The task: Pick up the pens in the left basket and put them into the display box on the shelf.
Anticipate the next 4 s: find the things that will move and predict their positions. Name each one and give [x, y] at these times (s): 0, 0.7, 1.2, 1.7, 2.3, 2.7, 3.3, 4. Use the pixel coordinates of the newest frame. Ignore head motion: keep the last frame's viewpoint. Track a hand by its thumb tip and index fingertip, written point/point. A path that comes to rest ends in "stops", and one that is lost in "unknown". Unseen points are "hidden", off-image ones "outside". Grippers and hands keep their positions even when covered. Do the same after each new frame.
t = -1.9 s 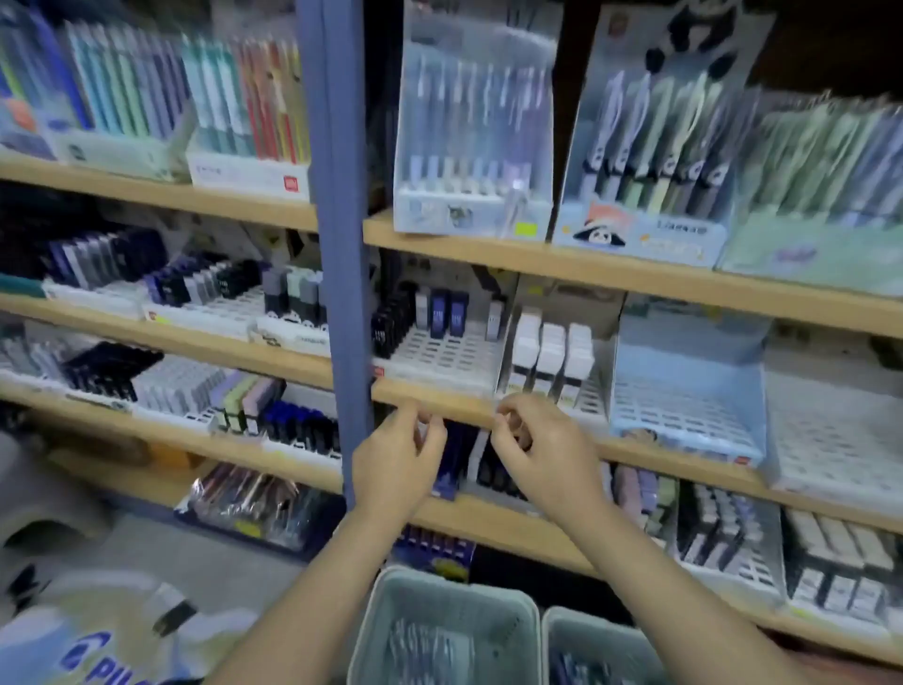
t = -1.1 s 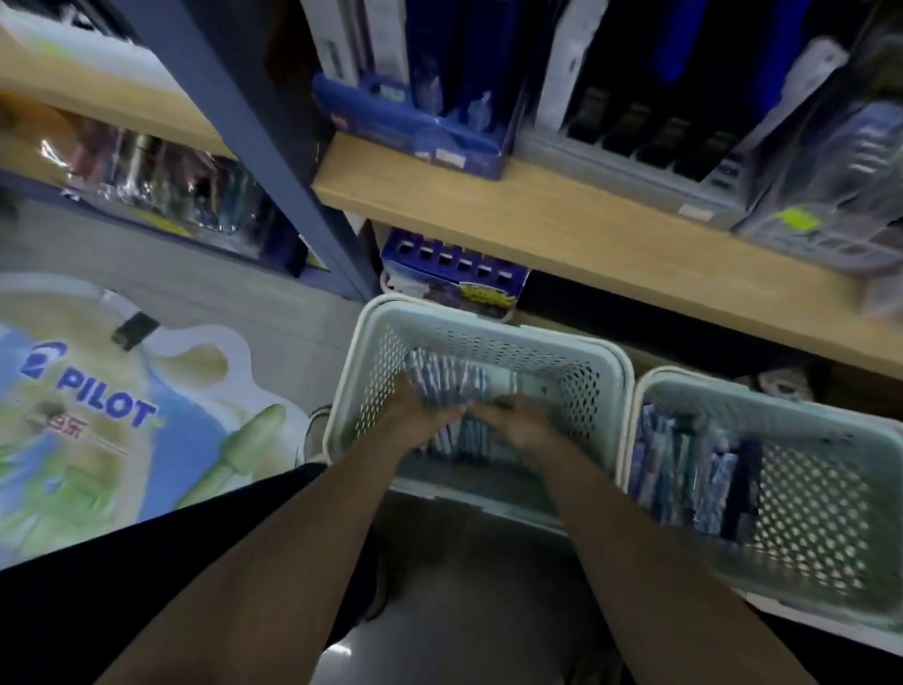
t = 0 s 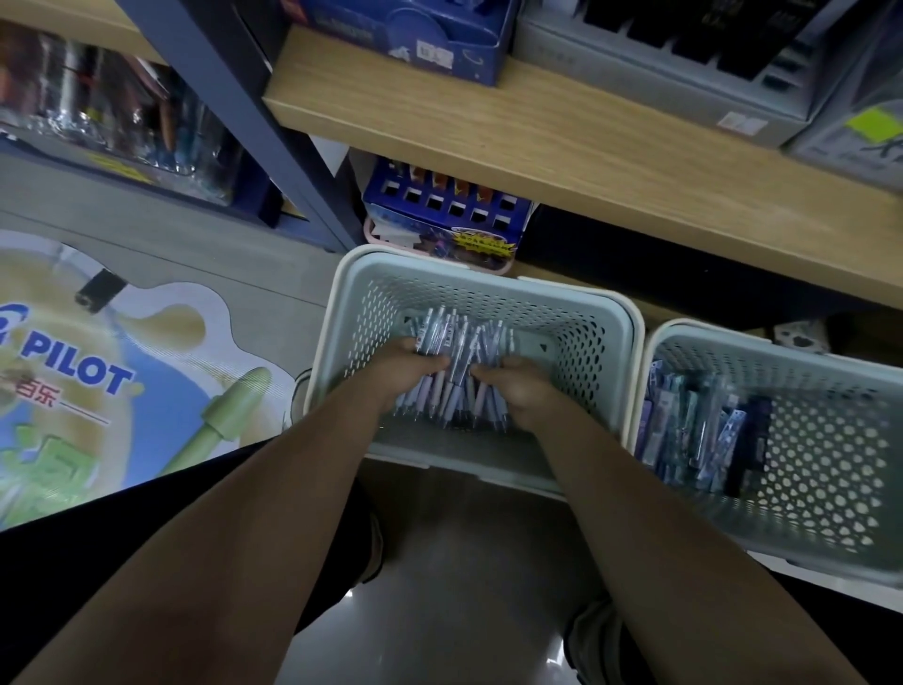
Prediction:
bunch of pastel pens: [454, 367] [514, 492] hidden hidden hidden hidden hidden hidden
left hand: [453, 353]/[427, 341] [521, 345]/[539, 339] unknown
right hand: [466, 366]/[484, 360] [575, 347]/[550, 345] unknown

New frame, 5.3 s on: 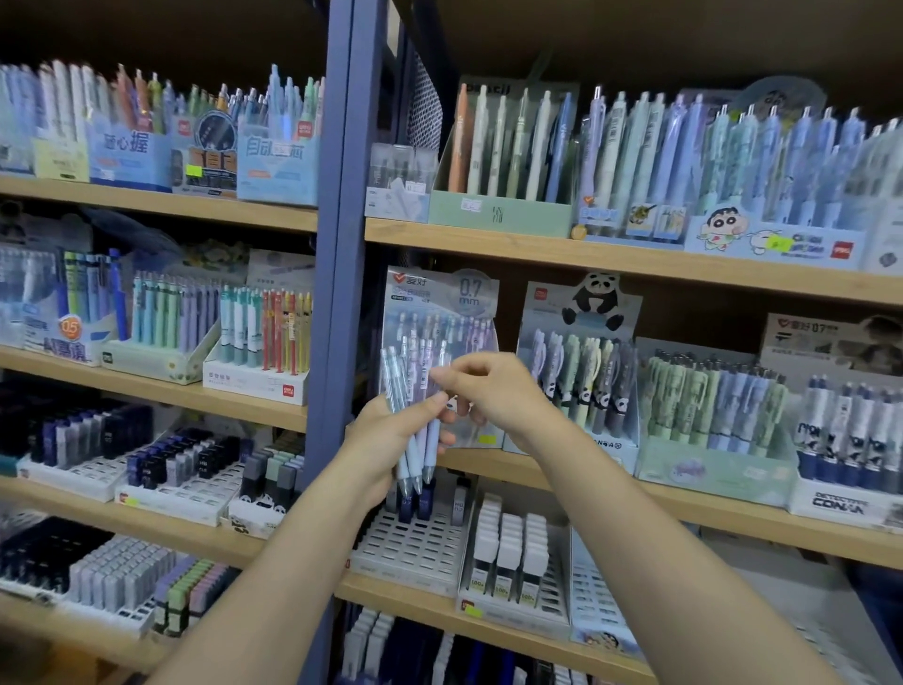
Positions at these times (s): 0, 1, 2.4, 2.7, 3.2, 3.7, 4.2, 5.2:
bunch of pastel pens: [415, 417] [343, 429] [427, 431] [410, 424] [375, 407] [389, 408] [391, 405] [414, 421]
pale blue pen: [436, 410] [425, 349] hidden hidden hidden hidden hidden hidden
lilac pen: hidden hidden [492, 384] [499, 397] [473, 391] [513, 342] [485, 357] [479, 378]
left hand: [444, 395]/[449, 399] [377, 408]/[370, 428] [469, 417]/[457, 421] [439, 412]/[433, 411] [394, 407]/[390, 423] [412, 409]/[398, 425] [411, 409]/[404, 431] [442, 410]/[438, 431]
right hand: [435, 369]/[439, 389] [431, 341]/[425, 345] [486, 374]/[478, 395] [510, 368]/[494, 391] [484, 364]/[464, 383] [525, 331]/[515, 325] [497, 340]/[487, 342] [472, 361]/[481, 380]

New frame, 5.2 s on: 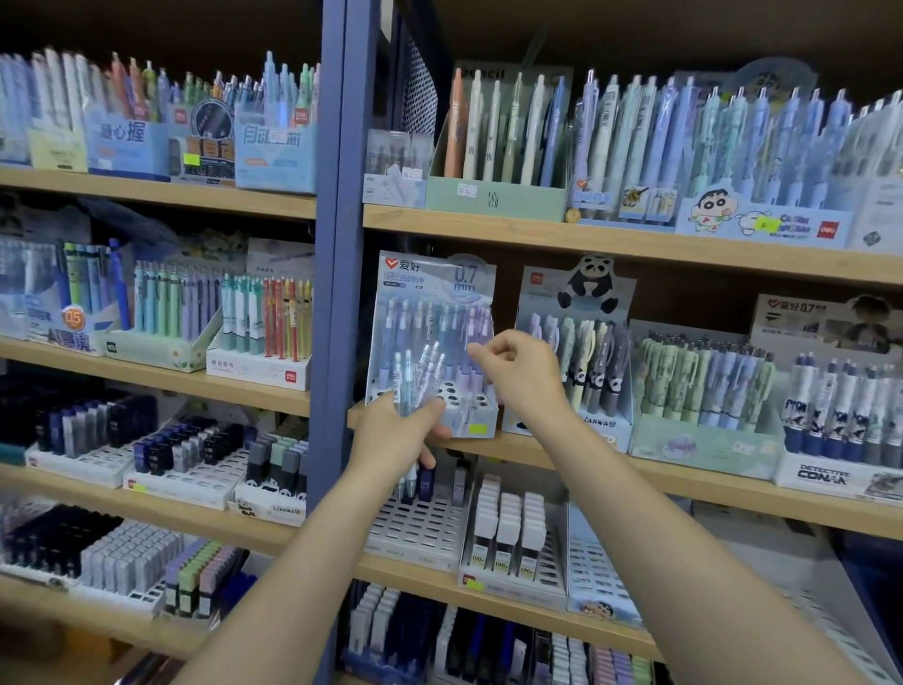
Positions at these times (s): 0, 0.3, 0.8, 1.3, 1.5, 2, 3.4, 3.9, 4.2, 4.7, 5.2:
bunch of pastel pens: [415, 403] [439, 413] [405, 427] [387, 400] [382, 402] [333, 390] [364, 408] [398, 410] [408, 400] [372, 383] [371, 379]
pale lavender-blue pen: hidden [460, 382] [473, 365] [482, 335] [477, 333] [417, 337] hidden hidden hidden hidden hidden
whitish lilac pen: hidden hidden hidden hidden hidden hidden [388, 373] [473, 354] [498, 354] [458, 333] [436, 347]
left hand: [441, 392]/[438, 412] [472, 393]/[471, 410] [437, 397]/[437, 407] [408, 387]/[408, 403] [402, 381]/[405, 390] [372, 386]/[360, 389] [403, 384]/[405, 392] [436, 390]/[449, 409] [440, 387]/[446, 410] [398, 392]/[395, 399] [398, 391]/[393, 405]
right hand: [470, 344]/[479, 363] [473, 358]/[478, 386] [480, 356]/[471, 369] [490, 329]/[488, 337] [489, 328]/[484, 334] [428, 328]/[426, 337] [389, 345]/[392, 365] [486, 342]/[470, 344] [517, 331]/[508, 340] [474, 318]/[469, 328] [444, 319]/[451, 336]

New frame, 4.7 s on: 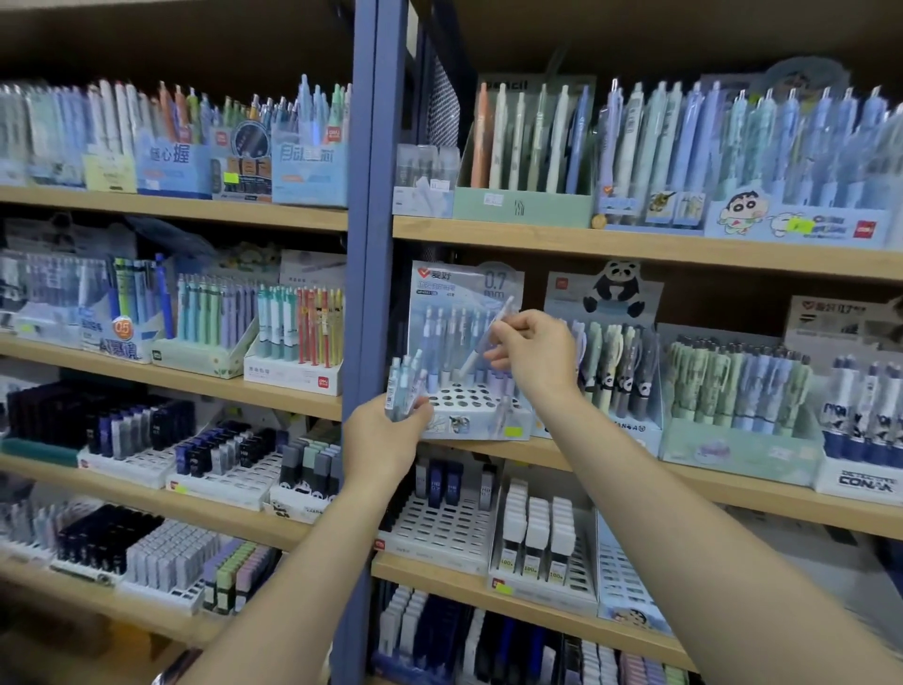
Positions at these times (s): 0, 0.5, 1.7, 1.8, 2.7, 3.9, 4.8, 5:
bunch of pastel pens: [404, 388] [403, 384] [425, 414] [425, 413] [435, 393] [422, 426] [409, 393] [409, 392]
whitish lilac pen: [485, 339] [464, 352] hidden hidden hidden hidden hidden hidden
lilac pen: hidden hidden [489, 368] [491, 360] [527, 361] hidden hidden hidden
light blue pen: hidden hidden hidden hidden hidden [490, 375] [493, 342] [493, 350]
left hand: [428, 396]/[426, 403] [428, 395]/[423, 409] [467, 393]/[478, 403] [465, 388]/[478, 400] [454, 401]/[456, 398] [460, 407]/[470, 419] [432, 405]/[432, 399] [433, 406]/[431, 400]
right hand: [501, 324]/[497, 333] [471, 325]/[478, 341] [500, 343]/[493, 358] [495, 348]/[489, 363] [542, 330]/[535, 337] [498, 355]/[491, 371] [506, 321]/[504, 326] [507, 319]/[507, 329]

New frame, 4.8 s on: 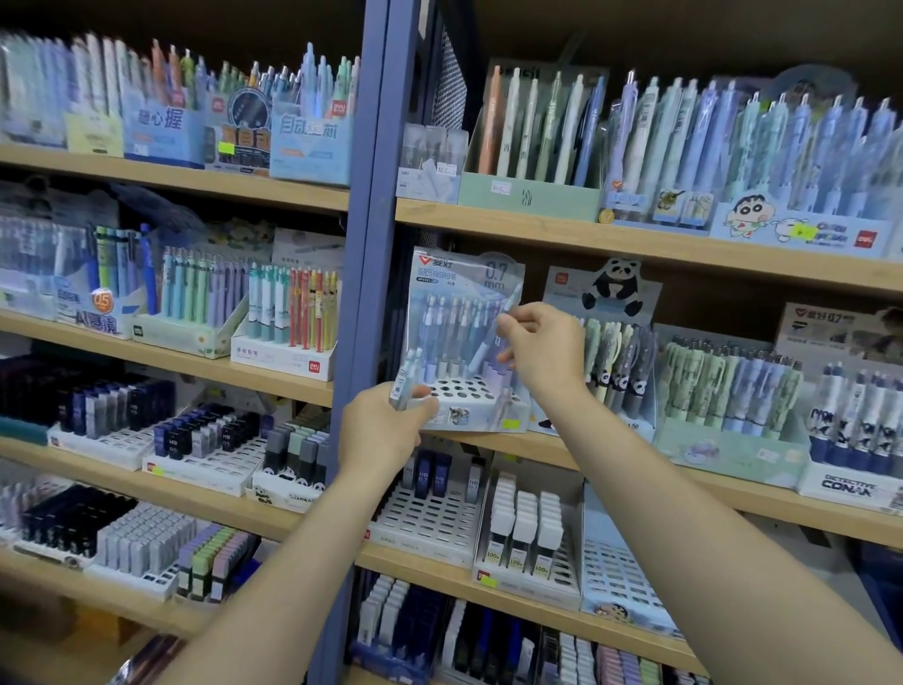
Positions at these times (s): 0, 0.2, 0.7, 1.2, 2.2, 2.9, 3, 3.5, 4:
bunch of pastel pens: [405, 381] [405, 380] [405, 380] [403, 381] [436, 375] hidden hidden hidden hidden
light blue pen: hidden hidden hidden hidden hidden [505, 334] [511, 328] [491, 345] hidden
left hand: [428, 394]/[428, 388] [429, 395]/[427, 389] [431, 392]/[427, 394] [432, 393]/[427, 396] [477, 390]/[468, 413] [446, 383]/[442, 385] [444, 393]/[438, 386] stops
right hand: [506, 312]/[504, 318] [507, 311]/[506, 321] [494, 317]/[512, 328] [486, 315]/[500, 288] [453, 358]/[452, 371] [532, 306]/[523, 311] [535, 301]/[531, 305] [502, 312]/[505, 307] [466, 324]/[483, 301]

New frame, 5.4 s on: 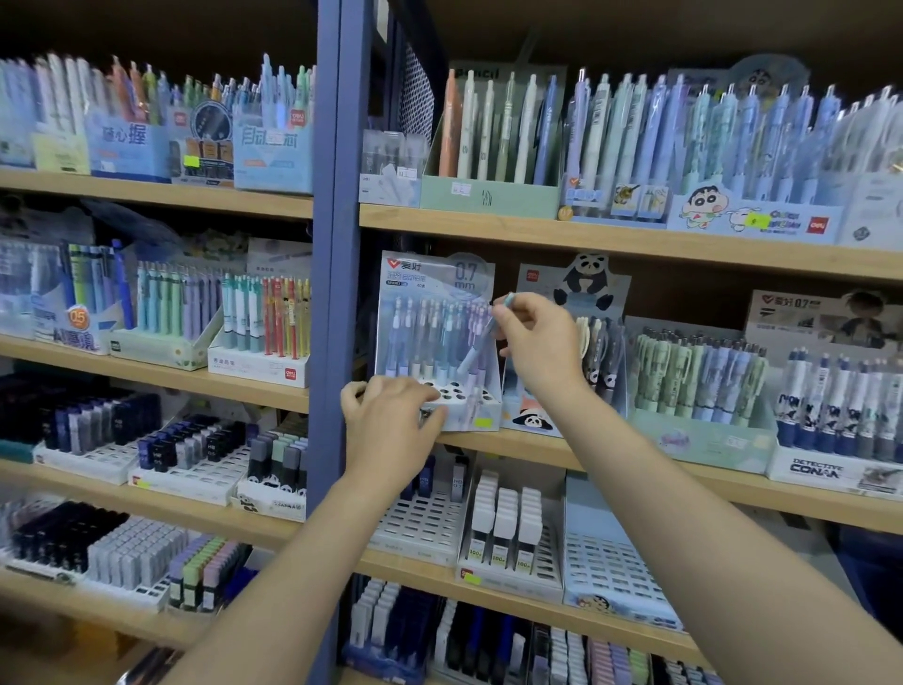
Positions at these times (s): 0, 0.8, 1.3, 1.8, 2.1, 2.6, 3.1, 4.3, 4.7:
left hand: [439, 399]/[437, 391] [434, 405]/[435, 389] [432, 414]/[436, 394] [432, 404]/[434, 379] [431, 565]/[428, 551] outside outside outside outside
right hand: [499, 306]/[494, 316] [467, 323]/[477, 295] [454, 339]/[471, 296] [463, 361]/[477, 314] [482, 556]/[479, 551] outside outside outside outside

